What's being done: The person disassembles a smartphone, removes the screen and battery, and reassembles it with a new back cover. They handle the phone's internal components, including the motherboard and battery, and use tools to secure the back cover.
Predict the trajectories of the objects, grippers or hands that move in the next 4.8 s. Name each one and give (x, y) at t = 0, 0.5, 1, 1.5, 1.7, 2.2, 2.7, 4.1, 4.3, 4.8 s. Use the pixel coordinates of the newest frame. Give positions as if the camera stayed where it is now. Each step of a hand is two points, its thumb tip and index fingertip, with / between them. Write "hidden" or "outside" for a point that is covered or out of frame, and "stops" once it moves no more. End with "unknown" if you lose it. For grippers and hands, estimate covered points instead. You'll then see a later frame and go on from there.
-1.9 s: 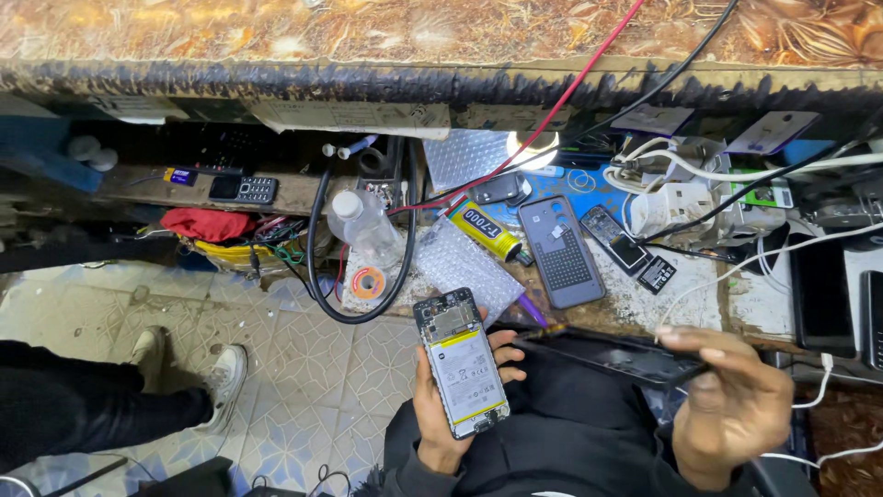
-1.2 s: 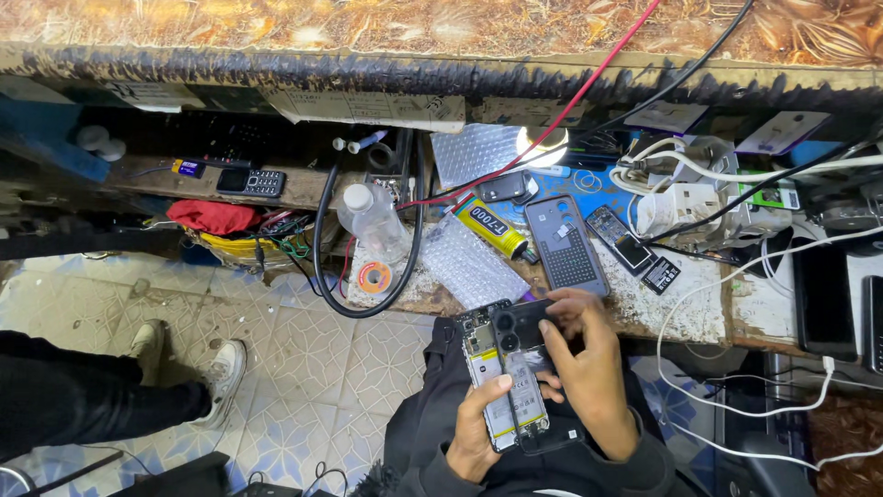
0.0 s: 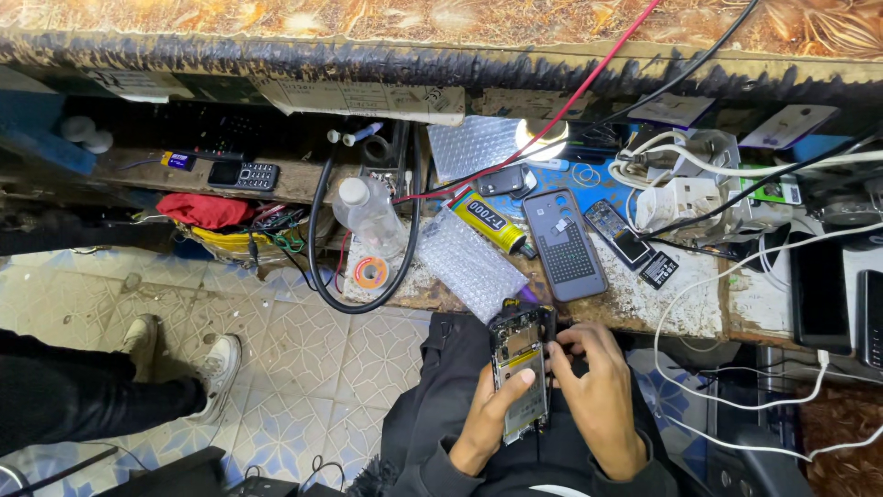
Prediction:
opened smartphone body with exposed battery: (519, 376) (509, 375) (483, 370) (488, 377) (471, 374) (470, 379) (476, 380) (490, 393) (488, 393) (493, 399)
black phone back frame with camera rings: (552, 366) (561, 362) (558, 367) (509, 366) (494, 366) (500, 361) (496, 359) (498, 349) stops
left hand: (530, 371)/(541, 345) (518, 363)/(534, 335) (461, 354)/(493, 320) (450, 382)/(495, 339) (454, 383)/(504, 340) (449, 381)/(500, 333) (459, 384)/(510, 383) (463, 380)/(507, 370) (463, 379)/(485, 339) (466, 386)/(475, 340)
right hand: (555, 348)/(560, 343) (570, 344)/(570, 336) (557, 359)/(550, 350) (517, 376)/(517, 369) (501, 379)/(500, 371) (498, 377)/(496, 370) (498, 369)/(490, 363) (498, 370)/(492, 361) (500, 373)/(492, 362) (502, 382)/(498, 371)

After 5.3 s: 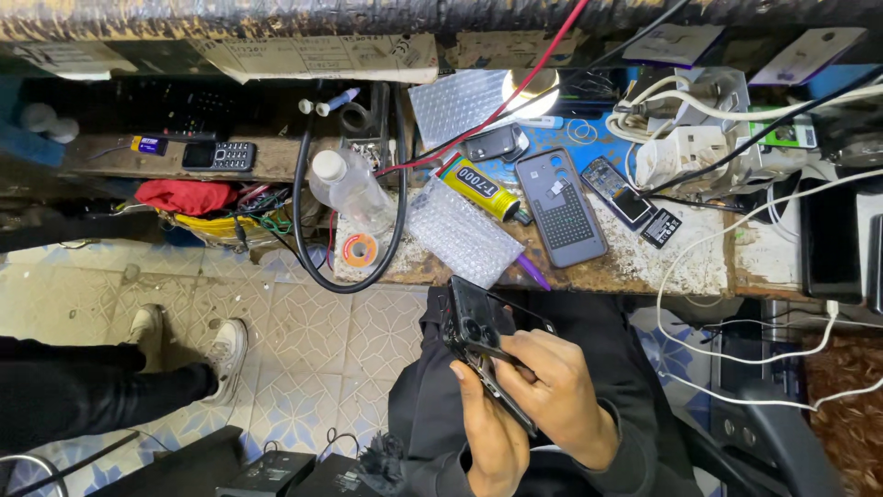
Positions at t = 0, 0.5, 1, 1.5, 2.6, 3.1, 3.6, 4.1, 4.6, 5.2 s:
black phone back frame with camera rings: (501, 326) (500, 329) (500, 325) (502, 328) (514, 349) (515, 323) (514, 335) (509, 340) stops
left hand: (461, 365)/(514, 345) (456, 366)/(494, 319) (457, 359)/(504, 314) (459, 360)/(505, 322) (440, 370)/(504, 310) (452, 382)/(490, 335) (463, 387)/(502, 340) (459, 396)/(500, 335) (462, 395)/(505, 353) (465, 403)/(515, 365)
right hand: (499, 353)/(499, 349) (504, 351)/(494, 348) (505, 349)/(497, 346) (505, 351)/(494, 346) (497, 385)/(488, 358) (513, 367)/(501, 353) (506, 359)/(507, 355) (512, 356)/(517, 355) (503, 370)/(508, 379) (508, 365)/(510, 382)

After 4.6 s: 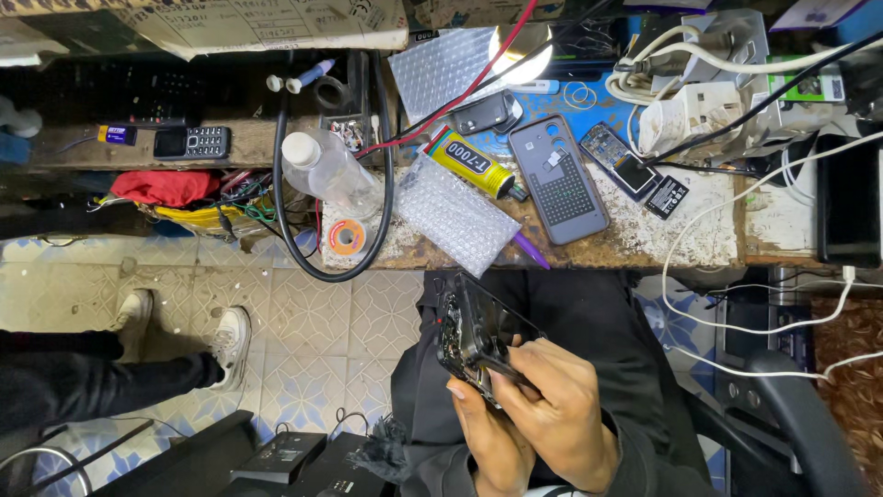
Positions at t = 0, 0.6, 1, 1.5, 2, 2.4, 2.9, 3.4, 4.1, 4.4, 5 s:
opened smartphone body with exposed battery: (470, 364) (470, 371) (471, 371) (472, 376) (477, 388) (480, 385) (489, 384) (473, 389) (469, 388) stops
black phone back frame with camera rings: (501, 334) (501, 332) (502, 332) (500, 335) (498, 354) (502, 360) (505, 365) (502, 367) (503, 363) (503, 365) (507, 370)
left hand: (455, 386)/(499, 339) (457, 396)/(508, 354) (459, 397)/(505, 349) (461, 395)/(508, 349) (460, 389)/(517, 363) (459, 384)/(514, 354) (460, 382)/(516, 348) (467, 388)/(522, 349) (467, 382)/(523, 337) (463, 380)/(521, 332) (462, 380)/(523, 328)
right hand: (494, 362)/(500, 371) (499, 356)/(502, 374) (500, 358)/(505, 374) (504, 360)/(507, 376) (509, 377)/(499, 375) (510, 390)/(498, 378) (513, 403)/(491, 370) (511, 401)/(503, 387) (501, 392)/(503, 381) (501, 401)/(501, 389) (505, 411)/(500, 386)

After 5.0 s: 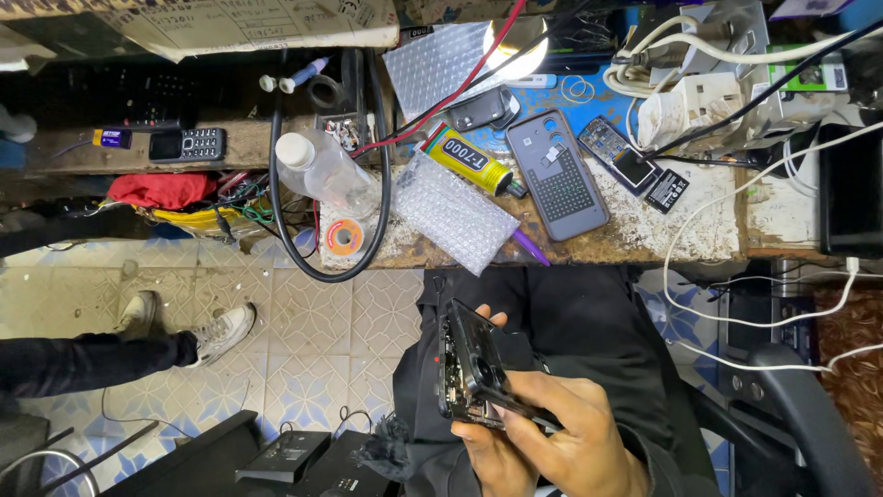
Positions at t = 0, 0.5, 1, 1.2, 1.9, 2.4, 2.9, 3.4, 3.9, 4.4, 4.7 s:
opened smartphone body with exposed battery: (464, 389) (471, 390) (496, 361) (489, 359) (484, 357) (472, 352) (463, 349) (448, 344) (440, 345) (450, 341) (451, 341)
black phone back frame with camera rings: (502, 366) (499, 365) (490, 354) (486, 352) (482, 347) (464, 346) (458, 338) (442, 340) (435, 343) (447, 338) (448, 338)
left hand: (458, 377)/(519, 324) (455, 375)/(519, 318) (430, 353)/(500, 296) (425, 348)/(490, 291) (412, 353)/(486, 288) (438, 343)/(468, 286) (431, 346)/(457, 284) (398, 348)/(433, 280) (386, 354)/(425, 282) (380, 336)/(424, 279) (380, 338)/(427, 281)
right hand: (501, 408)/(495, 383) (496, 409)/(492, 378) (496, 406)/(517, 343) (495, 414)/(520, 327) (495, 403)/(505, 334) (544, 366)/(532, 321) (548, 360)/(521, 343) (532, 369)/(533, 352) (535, 373)/(524, 353) (547, 378)/(523, 372) (552, 374)/(535, 355)

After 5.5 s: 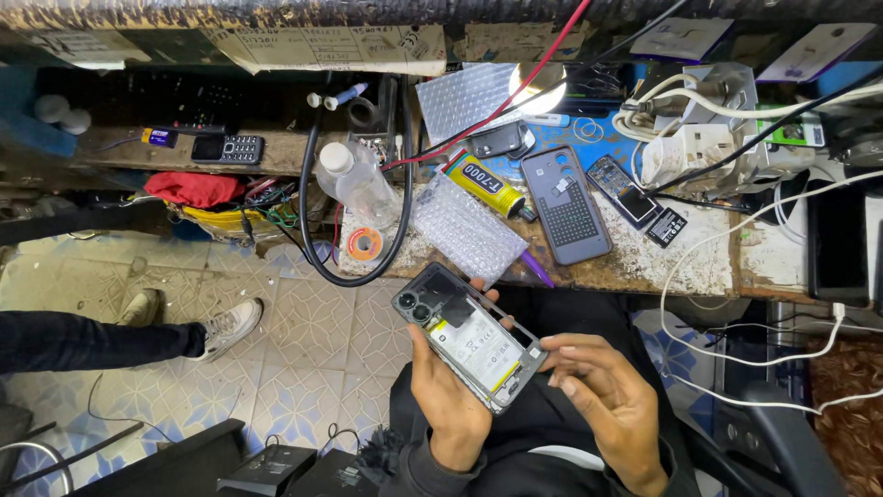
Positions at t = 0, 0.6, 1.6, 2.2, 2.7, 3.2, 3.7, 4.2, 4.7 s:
black phone back frame with camera rings: (470, 333) (461, 316) stops
left hand: (415, 326)/(460, 284) (433, 326)/(473, 293) (438, 328)/(476, 294) (439, 329)/(477, 296) (441, 329)/(479, 296) (440, 330)/(474, 294) stops
right hand: (562, 380)/(558, 353) (541, 394)/(534, 369) (534, 386)/(529, 374) (535, 380)/(528, 374) (533, 376)/(530, 375) (531, 378)/(528, 372) (526, 389)/(524, 377) (527, 378)/(531, 382) (527, 376)/(529, 381)

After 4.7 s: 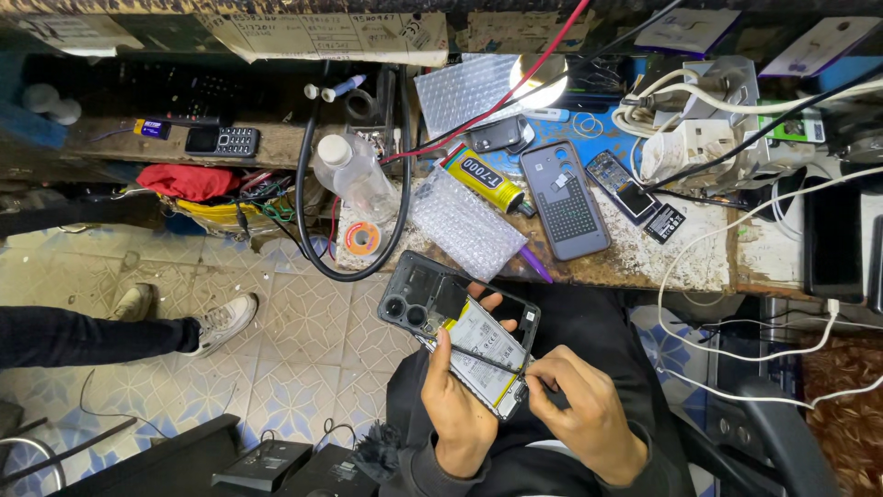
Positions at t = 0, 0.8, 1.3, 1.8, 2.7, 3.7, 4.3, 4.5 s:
left hand: (443, 331)/(473, 293) (445, 333)/(477, 298) (444, 336)/(474, 298) (443, 349)/(458, 301) (449, 350)/(463, 303) (440, 341)/(470, 297) (442, 334)/(475, 295) (443, 333)/(478, 293)
right hand: (530, 373)/(531, 379) (535, 373)/(535, 381) (531, 375)/(532, 378) (529, 370)/(532, 376) (539, 370)/(539, 379) (594, 320)/(584, 313) (624, 268)/(629, 249) (639, 265)/(650, 238)

